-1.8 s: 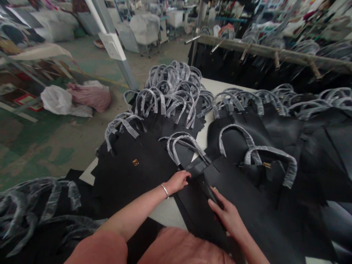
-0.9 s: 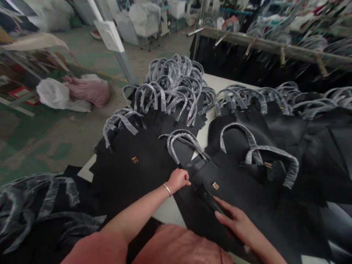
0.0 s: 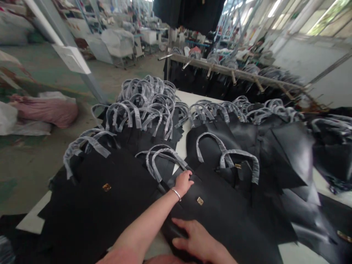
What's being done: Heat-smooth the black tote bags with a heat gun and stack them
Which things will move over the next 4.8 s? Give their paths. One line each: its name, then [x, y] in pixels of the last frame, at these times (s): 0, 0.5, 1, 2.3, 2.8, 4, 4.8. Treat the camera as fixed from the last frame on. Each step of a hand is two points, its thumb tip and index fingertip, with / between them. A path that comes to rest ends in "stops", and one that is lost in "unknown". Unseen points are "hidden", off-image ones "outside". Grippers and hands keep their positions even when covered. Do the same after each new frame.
black heat gun: [181, 236] [228, 214] [230, 211] [232, 218] [229, 227] [243, 234] [246, 227]
black tote bag with gold clasp: [212, 216] [207, 229] [208, 228] [209, 233] [209, 238] [212, 235] [212, 232]
left hand: [193, 184]/[192, 176] [196, 192]/[195, 197] [196, 194]/[197, 198] [202, 190]/[204, 192] [204, 190]/[201, 193] [213, 193]/[201, 193] [215, 201]/[215, 198]
right hand: [179, 245]/[173, 220] [221, 203]/[218, 195] [219, 192]/[218, 187] [226, 206]/[223, 197] [228, 226]/[223, 212] [240, 232]/[235, 217] [239, 211]/[231, 197]

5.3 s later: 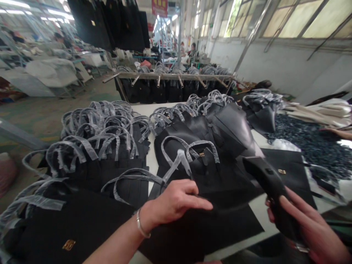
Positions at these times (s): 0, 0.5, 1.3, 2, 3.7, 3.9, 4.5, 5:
black heat gun: [234, 215] [262, 227] [186, 201] [171, 226] [156, 234] [149, 226] [236, 231] [238, 229]
black tote bag with gold clasp: [206, 220] [179, 222] [175, 230] [182, 217] hidden [187, 213] [186, 220] [187, 220]
left hand: [196, 201]/[207, 209] [136, 219]/[144, 227] [169, 215]/[173, 204] [176, 243]/[179, 233] unknown

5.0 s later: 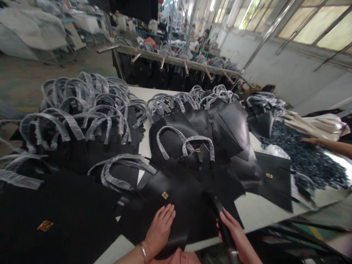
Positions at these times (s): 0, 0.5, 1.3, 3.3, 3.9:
black heat gun: [222, 224] [230, 220] [223, 229] [208, 200] [199, 195]
black tote bag with gold clasp: [173, 210] [172, 209] [172, 211] [172, 209] [180, 215]
left hand: [164, 224]/[176, 212] [192, 194]/[197, 189] [191, 195]/[195, 196] [168, 173]/[165, 174] [177, 183]/[175, 184]
right hand: [219, 209]/[219, 204] [230, 215]/[230, 207] [225, 229]/[219, 217] [208, 204]/[211, 193] [193, 185]/[195, 181]

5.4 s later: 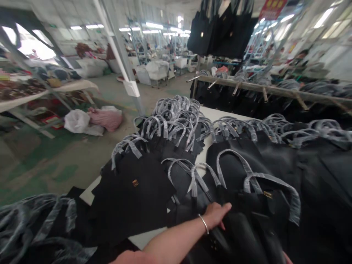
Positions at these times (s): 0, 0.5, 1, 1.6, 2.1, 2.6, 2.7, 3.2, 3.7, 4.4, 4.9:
black heat gun: hidden hidden hidden [238, 238] [240, 233] [232, 221] [235, 229] [226, 230] [232, 226] [198, 237] [193, 240]
black tote bag with gold clasp: [228, 236] [162, 207] [142, 192] [139, 191] stops
black tote bag with gold clasp: hidden [212, 238] [212, 238] [210, 232] [211, 240] [211, 236] [211, 236] [209, 231] [210, 233] [211, 234] [212, 235]
left hand: [229, 204]/[227, 219] [151, 167]/[147, 176] [126, 168]/[125, 165] [215, 201]/[211, 190] [210, 206]/[214, 204] [209, 204]/[213, 200] [208, 202]/[210, 195] [204, 192]/[205, 194] [203, 191]/[204, 193] [195, 210]/[203, 202] [196, 209]/[204, 199]

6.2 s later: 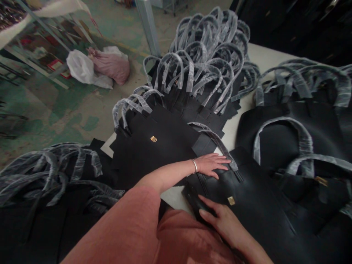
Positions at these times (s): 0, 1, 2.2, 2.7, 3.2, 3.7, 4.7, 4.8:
black heat gun: [202, 209] [214, 223] [212, 222] [214, 225] [205, 212] outside outside outside
black tote bag with gold clasp: [245, 214] [244, 218] [243, 212] [245, 220] [245, 223] stops
left hand: [219, 178]/[228, 169] [192, 195]/[189, 194] [190, 191]/[187, 192] [203, 184]/[208, 183] [203, 184]/[211, 183] [217, 188]/[225, 190] [246, 222]/[260, 219] [246, 222]/[260, 219]
right hand: [203, 211]/[201, 197] [214, 229]/[210, 212] [214, 230]/[210, 212] [215, 230]/[211, 212] [202, 213]/[199, 197] outside outside/[324, 257] outside

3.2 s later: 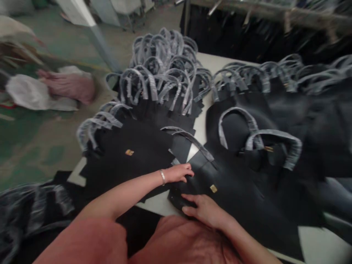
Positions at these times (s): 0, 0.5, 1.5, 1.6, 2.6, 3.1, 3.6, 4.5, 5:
black heat gun: [190, 207] [286, 248] [287, 226] [295, 237] outside outside [278, 253] [253, 212] [259, 204]
black tote bag with gold clasp: [225, 203] [226, 203] [226, 204] [227, 205] [222, 196] [220, 189] outside [218, 212] [219, 211]
left hand: [186, 182]/[193, 178] [198, 181]/[205, 181] [228, 202]/[237, 196] [228, 203]/[238, 195] [209, 158]/[208, 150] [212, 149]/[209, 149] [243, 180]/[238, 187] [215, 205]/[224, 199] [217, 206]/[224, 199]
right hand: [186, 209]/[183, 195] [286, 236]/[280, 227] [292, 216]/[284, 207] [298, 229]/[290, 217] outside/[284, 253] outside/[288, 257] unknown

